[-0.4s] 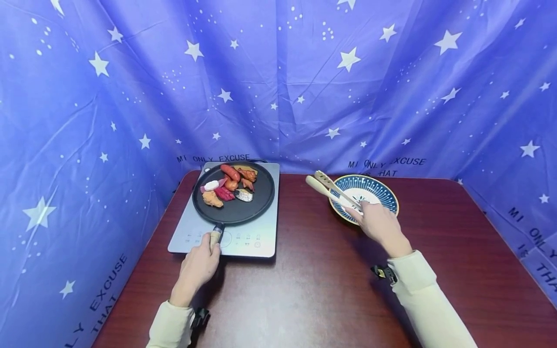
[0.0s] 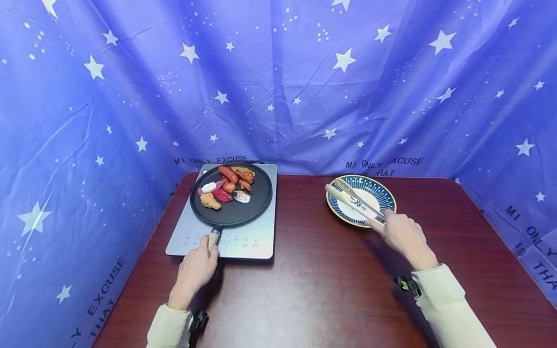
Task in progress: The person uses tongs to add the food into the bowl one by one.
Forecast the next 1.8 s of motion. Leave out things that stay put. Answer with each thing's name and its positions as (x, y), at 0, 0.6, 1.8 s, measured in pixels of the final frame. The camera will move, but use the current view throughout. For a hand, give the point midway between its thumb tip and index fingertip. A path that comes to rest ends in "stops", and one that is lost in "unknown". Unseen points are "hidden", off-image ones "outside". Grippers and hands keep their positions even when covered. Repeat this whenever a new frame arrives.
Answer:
cream-tipped kitchen tongs: (359, 204) (383, 215) (383, 218)
right hand: (384, 223) (409, 238) (406, 245)

